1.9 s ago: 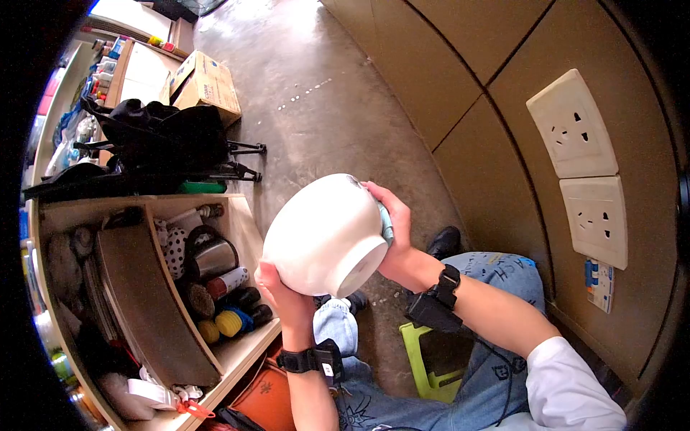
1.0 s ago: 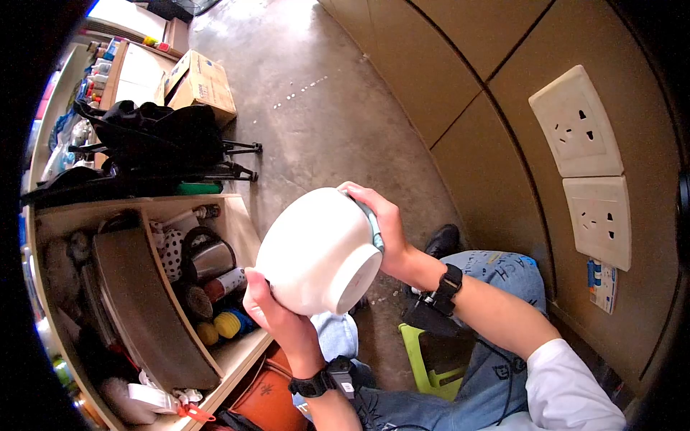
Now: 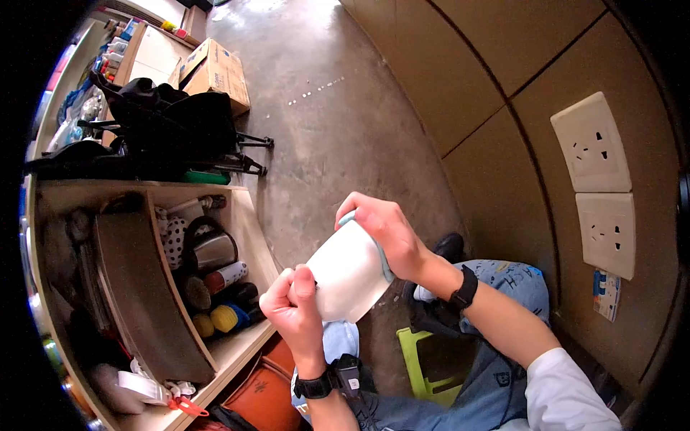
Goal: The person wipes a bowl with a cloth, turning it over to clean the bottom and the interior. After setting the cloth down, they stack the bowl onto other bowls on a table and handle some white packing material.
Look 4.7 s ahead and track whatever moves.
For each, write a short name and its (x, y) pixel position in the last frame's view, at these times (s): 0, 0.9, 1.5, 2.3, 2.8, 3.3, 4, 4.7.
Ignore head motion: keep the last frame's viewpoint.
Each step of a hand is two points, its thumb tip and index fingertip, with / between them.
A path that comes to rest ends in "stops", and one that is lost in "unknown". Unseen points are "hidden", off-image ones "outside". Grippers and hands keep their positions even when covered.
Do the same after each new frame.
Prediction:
white ceramic bowl: (345, 272) (351, 288) (343, 288) (337, 266) (342, 264) (350, 270) (335, 276) (341, 279)
light blue cloth: (377, 250) (337, 255) (346, 259) (389, 227) (392, 245) (384, 242) (389, 206) (371, 236)
left hand: (300, 264)/(305, 293) (334, 254)/(334, 258) (329, 261)/(330, 276) (254, 278)/(294, 266) (292, 257)/(303, 251) (306, 255)/(314, 289) (252, 258)/(278, 259) (262, 265)/(288, 276)
right hand: (359, 207)/(347, 223) (336, 245)/(338, 245) (343, 244)/(351, 251) (369, 181)/(353, 211) (368, 189)/(368, 213) (369, 211)/(367, 227) (396, 154)/(363, 173) (375, 226)/(351, 224)

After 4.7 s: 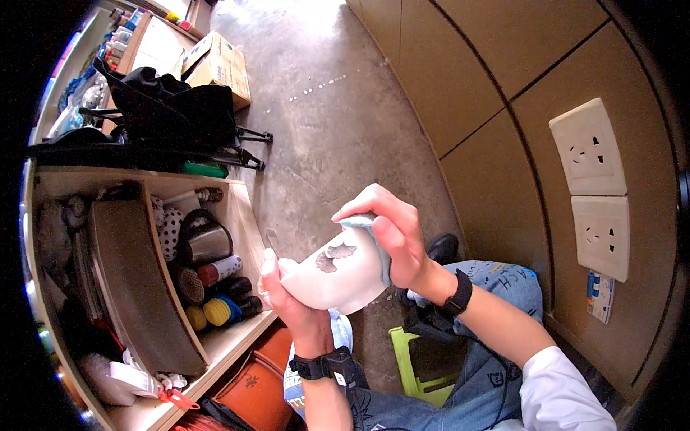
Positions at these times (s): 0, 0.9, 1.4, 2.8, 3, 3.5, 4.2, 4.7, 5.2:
white ceramic bowl: (337, 272) (352, 236) (359, 244) (365, 257) (361, 255) (347, 251) (330, 240) (339, 243) (336, 245)
light blue cloth: (370, 230) (398, 226) (404, 232) (389, 217) (388, 213) (380, 214) (351, 192) (379, 208) (382, 216)
left hand: (259, 256)/(284, 268) (285, 243)/(308, 224) (298, 237)/(320, 223) (325, 247)/(345, 236) (312, 243)/(336, 228) (279, 243)/(313, 224) (268, 246)/(298, 219) (269, 243)/(300, 218) (270, 249)/(304, 221)
right hand: (374, 219)/(350, 217) (382, 172)/(374, 184) (373, 178)/(373, 193) (361, 185)/(355, 194) (361, 183)/(352, 193) (358, 184)/(340, 183) (362, 187)/(340, 183) (367, 167)/(341, 188) (369, 162)/(329, 189)

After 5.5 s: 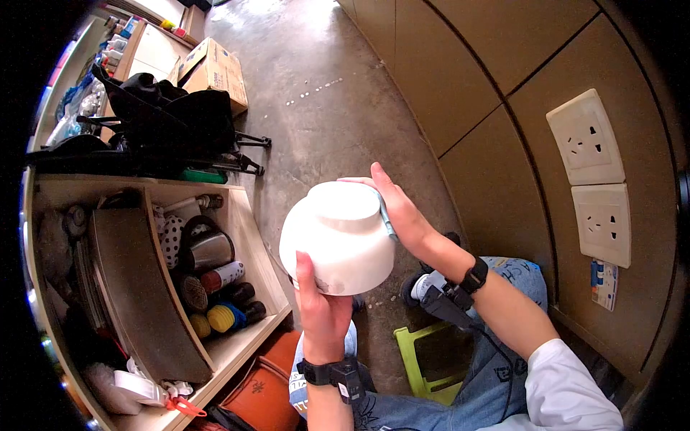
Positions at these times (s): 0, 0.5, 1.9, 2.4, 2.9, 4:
white ceramic bowl: (336, 239) (322, 227) (259, 229) (292, 251) (303, 249) (315, 244)
light blue cloth: (385, 215) (384, 227) (354, 209) (360, 191) (361, 211) (370, 192)
left hand: (290, 250)/(314, 220) (364, 253)/(359, 236) (297, 240)/(283, 223) (266, 279)/(260, 250) (298, 271)/(283, 242) (307, 264)/(299, 243)
right hand: (376, 159)/(335, 186) (380, 162)/(337, 186) (358, 200)/(335, 197) (347, 196)/(343, 185) (339, 216)/(338, 201) (349, 196)/(347, 186)

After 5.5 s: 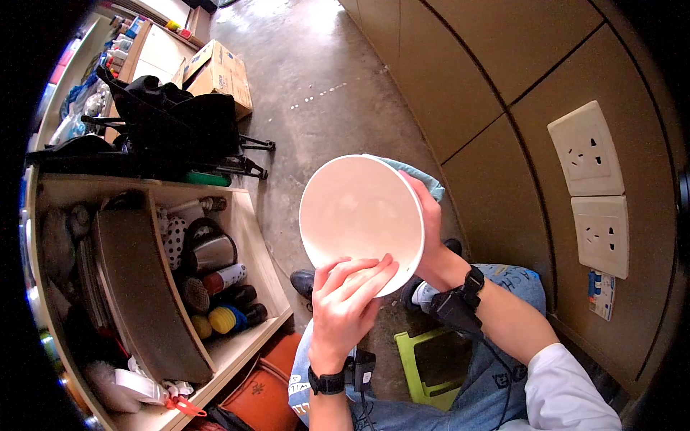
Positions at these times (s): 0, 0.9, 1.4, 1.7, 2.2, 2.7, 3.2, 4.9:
white ceramic bowl: (361, 224) (370, 222) (373, 227) (367, 228) hidden hidden hidden (361, 239)
left hand: (379, 283)/(394, 263) (386, 288)/(406, 272) (366, 311)/(360, 312) (409, 293)/(401, 272) (378, 317)/(370, 309) (257, 266)/(269, 281) (253, 274)/(266, 292) (294, 254)/(324, 227)
right hand: (403, 173)/(369, 172) (396, 196)/(378, 185) (389, 195)/(378, 187) (401, 186)/(379, 182) unknown

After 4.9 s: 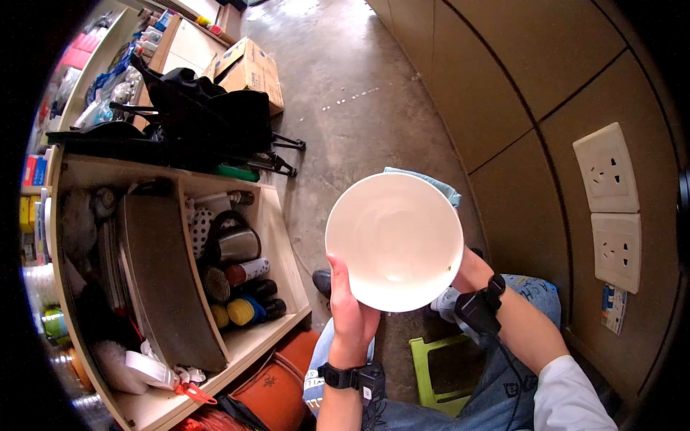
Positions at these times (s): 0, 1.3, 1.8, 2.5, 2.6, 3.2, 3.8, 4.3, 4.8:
white ceramic bowl: (394, 241) (371, 252) (388, 246) (378, 247) (377, 248) (384, 250) (393, 250) (393, 246) (385, 245)
light blue cloth: hidden (379, 228) (377, 251) (385, 201) (381, 210) (386, 213) (382, 229) (376, 257) (377, 285)
left hand: (329, 251)/(359, 228) (351, 252)/(338, 231) (355, 250)/(345, 230) (335, 248)/(337, 229) (335, 249)/(338, 230) (348, 251)/(345, 231) (361, 251)/(352, 226) (363, 252)/(349, 221) (340, 247)/(339, 219)

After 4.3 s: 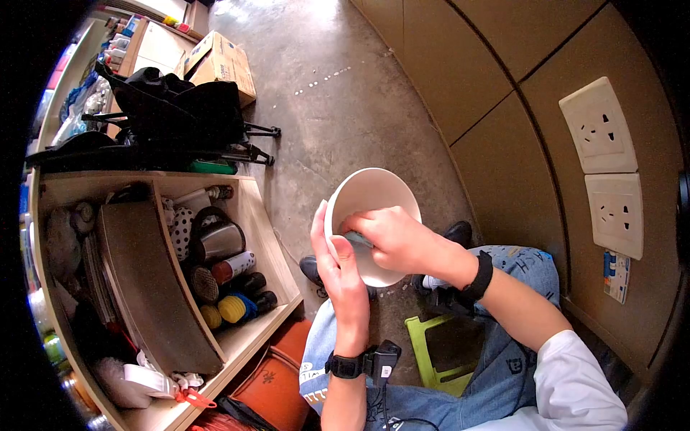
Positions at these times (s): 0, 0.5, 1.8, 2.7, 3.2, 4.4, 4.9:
white ceramic bowl: (372, 223) (363, 223) (312, 220) (350, 204) stops
light blue cloth: (357, 237) (360, 267) (367, 182) (370, 180) (369, 184) (354, 229) (351, 230)
left hand: (339, 233)/(323, 202) (313, 230)/(312, 200) (313, 239)/(270, 214) (406, 235)/(330, 205) (402, 234)/(338, 205) (368, 233)/(313, 204) (342, 227)/(304, 201)
right hand: (369, 239)/(347, 227) (354, 261)/(346, 256) (370, 185)/(364, 159) (360, 218)/(356, 176) (357, 231)/(349, 183) (349, 238)/(331, 210) (350, 229)/(325, 226)

